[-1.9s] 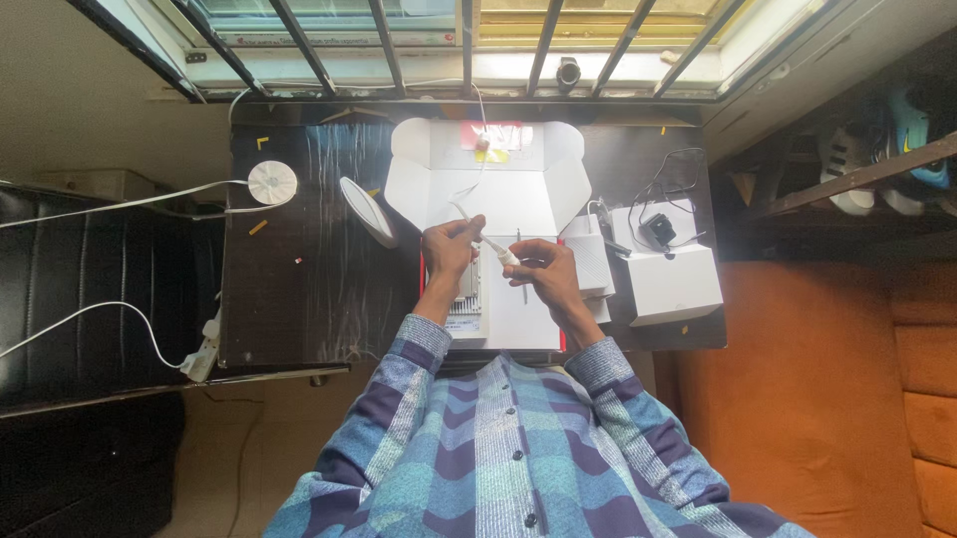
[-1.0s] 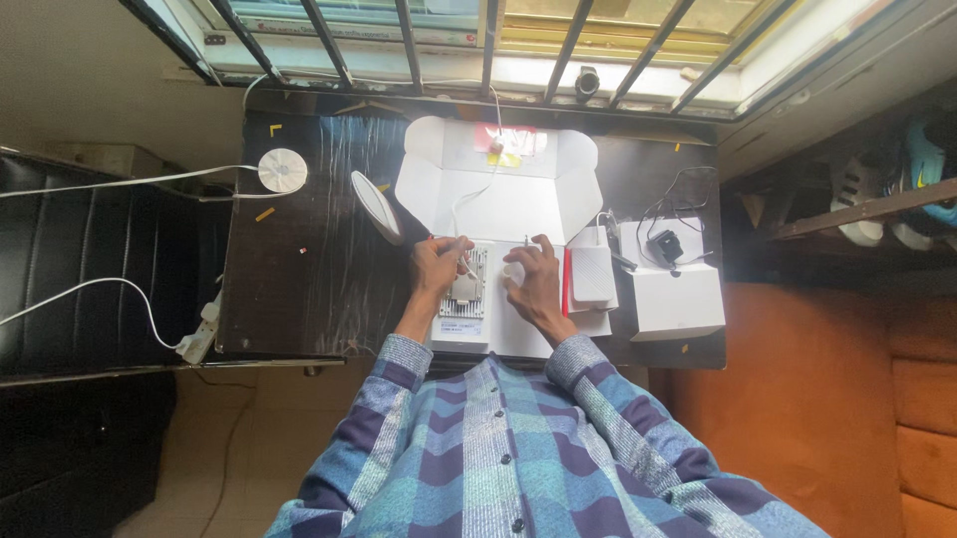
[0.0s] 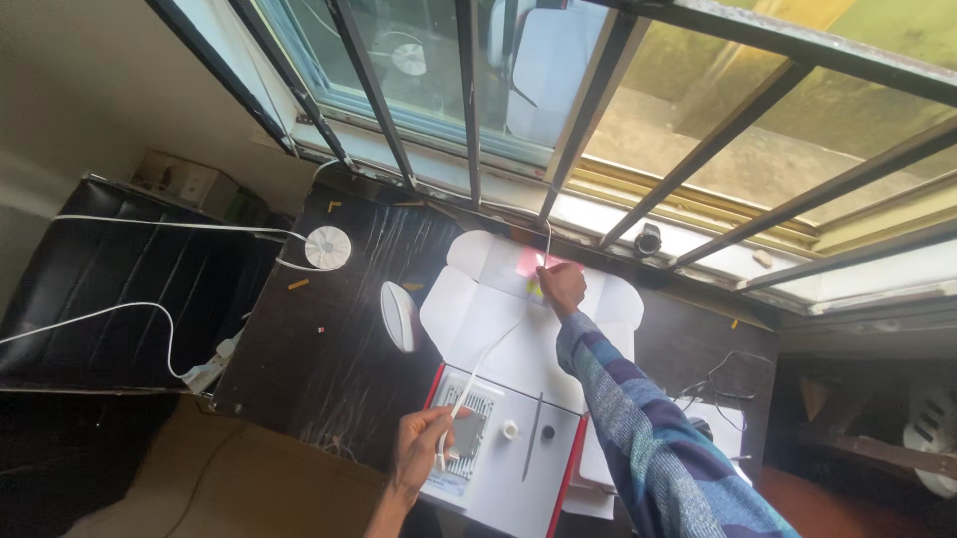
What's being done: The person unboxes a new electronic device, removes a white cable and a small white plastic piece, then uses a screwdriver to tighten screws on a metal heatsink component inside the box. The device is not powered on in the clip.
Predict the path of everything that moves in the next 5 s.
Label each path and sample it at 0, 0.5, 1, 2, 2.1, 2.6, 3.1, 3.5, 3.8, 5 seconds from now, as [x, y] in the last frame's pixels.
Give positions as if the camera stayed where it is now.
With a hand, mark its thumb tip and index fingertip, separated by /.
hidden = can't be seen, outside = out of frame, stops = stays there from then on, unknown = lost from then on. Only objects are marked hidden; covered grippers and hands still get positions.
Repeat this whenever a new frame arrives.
flat white network cable: [486, 353] [464, 413] [474, 410] [484, 418] [483, 418] [483, 418] [485, 430] [486, 434] [480, 427] [483, 413]
small white plastic cap nut: [538, 276] [516, 337] [477, 427] [460, 500] [462, 495] [461, 501] [467, 504] [473, 502] [474, 500] [478, 488]
left hand: [449, 418]/[468, 414] [433, 442]/[457, 439] [453, 451]/[458, 449] [480, 475]/[475, 473] [481, 475]/[474, 472] [480, 463]/[480, 460] [483, 472]/[486, 456] [487, 477]/[487, 464] [488, 469]/[486, 454] [487, 450]/[485, 433]
right hand: [538, 268]/[546, 277] [528, 331]/[521, 331] [496, 425]/[488, 417] [461, 504]/[463, 497] [460, 497]/[479, 490] [461, 505]/[474, 492] [472, 507]/[472, 494] [487, 500]/[482, 491] [486, 499]/[482, 491] [478, 499]/[486, 483]

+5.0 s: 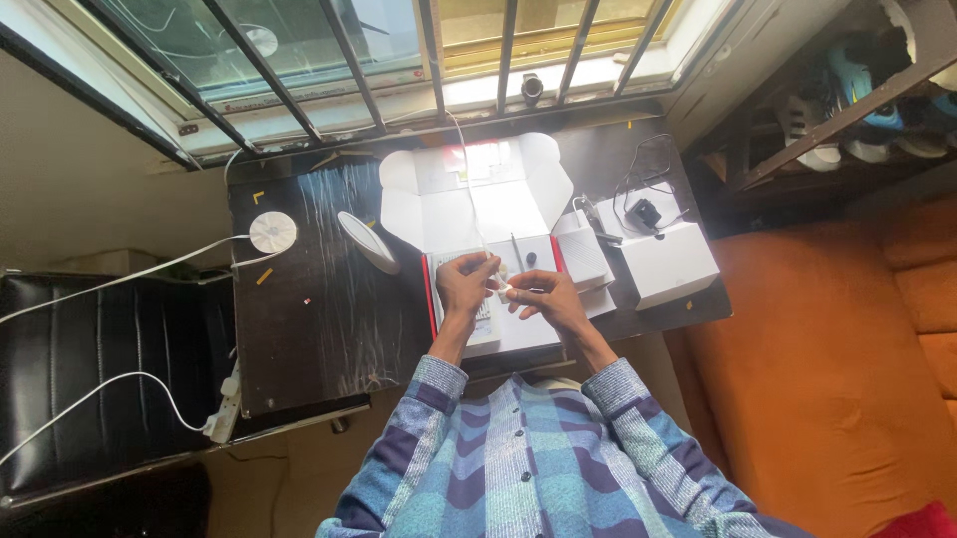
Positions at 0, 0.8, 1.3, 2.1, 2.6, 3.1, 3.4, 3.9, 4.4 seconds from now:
flat white network cable: [478, 227] [476, 224] [454, 232] [473, 229] [462, 217] [418, 220] stops
small white plastic cap nut: [505, 288] [507, 282] [514, 289] [514, 285] [500, 262] [502, 274] stops
left hand: [497, 259]/[488, 257] [495, 261]/[487, 242] [475, 272]/[468, 262] [489, 280]/[494, 269] [482, 270]/[482, 259] [432, 282]/[431, 271] [378, 318]/[378, 308] [249, 375]/[256, 361] [181, 310]/[191, 298]
right hand: [510, 293]/[509, 286] [509, 291]/[505, 278] [511, 293]/[514, 282] [512, 276]/[511, 274] [502, 259]/[494, 245] [454, 240]/[447, 228] [377, 281]/[393, 299] [275, 356]/[290, 371] [227, 242]/[232, 233]

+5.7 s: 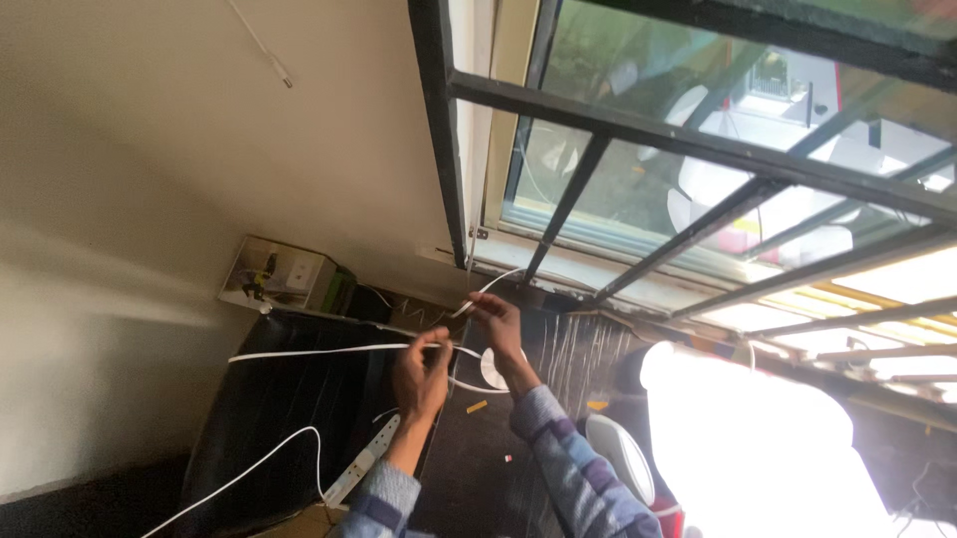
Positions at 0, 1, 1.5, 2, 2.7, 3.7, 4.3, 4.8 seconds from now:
flat white network cable: [486, 285] [462, 366] [516, 354] [516, 354] [516, 354] [477, 362] [489, 367] [500, 365]
left hand: [449, 345]/[446, 335] [474, 389]/[462, 346] [545, 459]/[541, 432] [602, 494]/[599, 483] [533, 434]/[531, 429] [449, 367]/[449, 360] [475, 395]/[480, 399] [502, 397]/[506, 393]
right hand: [473, 310]/[471, 299] [568, 481]/[572, 467] [692, 508]/[702, 505] [687, 492]/[682, 481] [539, 383]/[539, 368] [454, 401]/[464, 389] [491, 423]/[488, 410] [558, 427]/[560, 415]

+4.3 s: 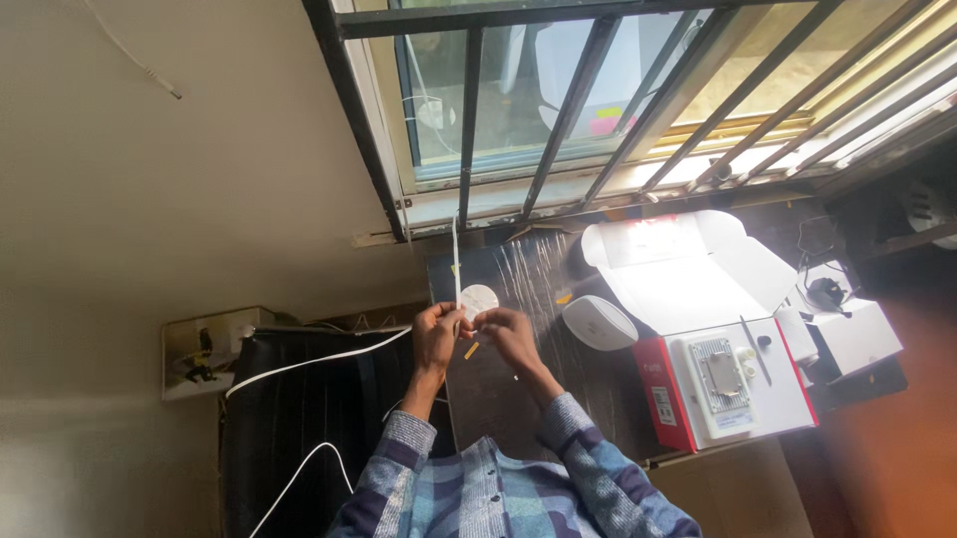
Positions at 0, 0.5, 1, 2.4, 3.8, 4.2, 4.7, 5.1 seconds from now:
flat white network cable: [456, 269] [464, 260] [515, 226] [516, 225] [410, 291] [373, 305] [428, 293] [432, 275]
left hand: [459, 308]/[465, 311] [481, 299]/[484, 296] [525, 271]/[526, 269] [523, 267]/[532, 273] [409, 286]/[420, 280] [387, 313]/[385, 294] [435, 328]/[442, 312] [432, 322]/[442, 312]
right hand: [485, 329]/[477, 322] [537, 296]/[535, 288] [659, 207]/[657, 205] [659, 199]/[657, 189] [469, 360]/[459, 354] [456, 350]/[458, 353] [465, 277]/[450, 293] [448, 228]/[435, 226]

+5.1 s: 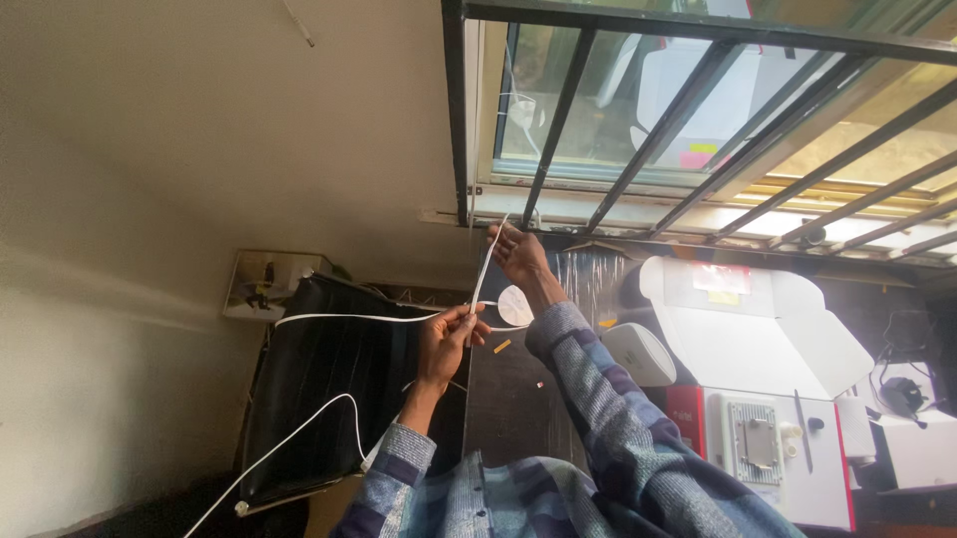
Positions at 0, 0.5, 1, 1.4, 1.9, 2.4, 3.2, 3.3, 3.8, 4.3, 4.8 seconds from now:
flat white network cable: [484, 269] [490, 273] [447, 309] [441, 232] [378, 263] [390, 290] [311, 329] [299, 340] [268, 392] [266, 392] [219, 385]
left hand: [473, 314]/[484, 308] [473, 323]/[484, 322] [442, 304]/[448, 293] [386, 329]/[389, 318] [305, 318]/[347, 316] [337, 234]/[350, 232] [238, 343]/[235, 338] [275, 364]/[274, 366] [233, 424]/[232, 421] [300, 412]/[307, 404] [148, 404]/[162, 386]
right hand: [509, 229]/[497, 223] [493, 257]/[481, 262] [455, 335]/[455, 329] [432, 255]/[425, 250] [373, 270]/[366, 255] [444, 326]/[429, 321] [328, 304]/[320, 322] [300, 315]/[295, 336] [252, 392]/[245, 398] [216, 407]/[199, 406] [254, 402]/[252, 391]

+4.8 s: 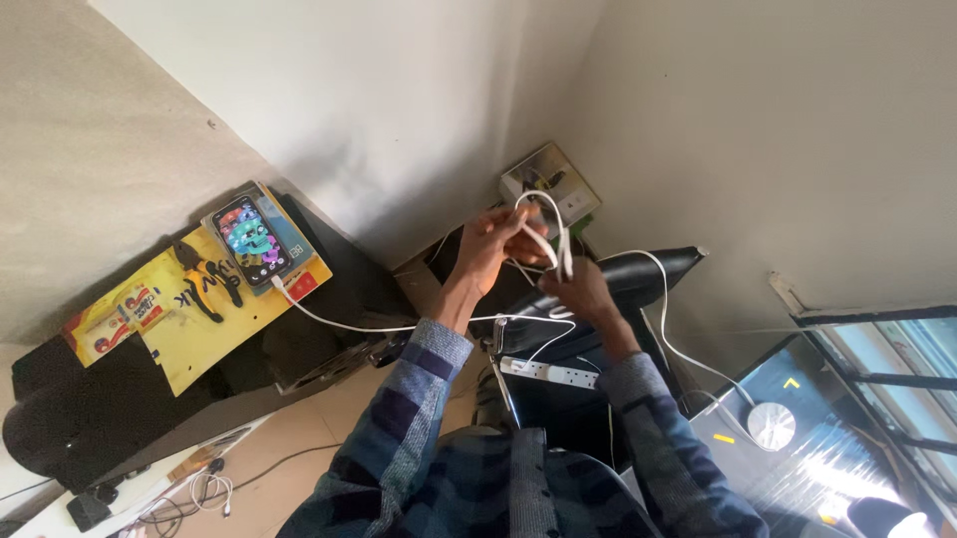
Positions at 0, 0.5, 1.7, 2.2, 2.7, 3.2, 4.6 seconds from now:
flat white network cable: [550, 247] [598, 222] [617, 225] [681, 252] [667, 320] [654, 298] [639, 199]
left hand: [520, 218]/[532, 211] [528, 296]/[550, 284] [607, 192]/[621, 177] [574, 236]/[578, 233] [564, 303]/[571, 295] [567, 275]/[572, 267] [588, 72]/[588, 56]
right hand: [544, 277]/[542, 265] [604, 214]/[584, 221] [619, 221]/[615, 220] [675, 248]/[661, 236] [650, 320]/[652, 300] [638, 308]/[641, 291] [639, 242]/[629, 227]

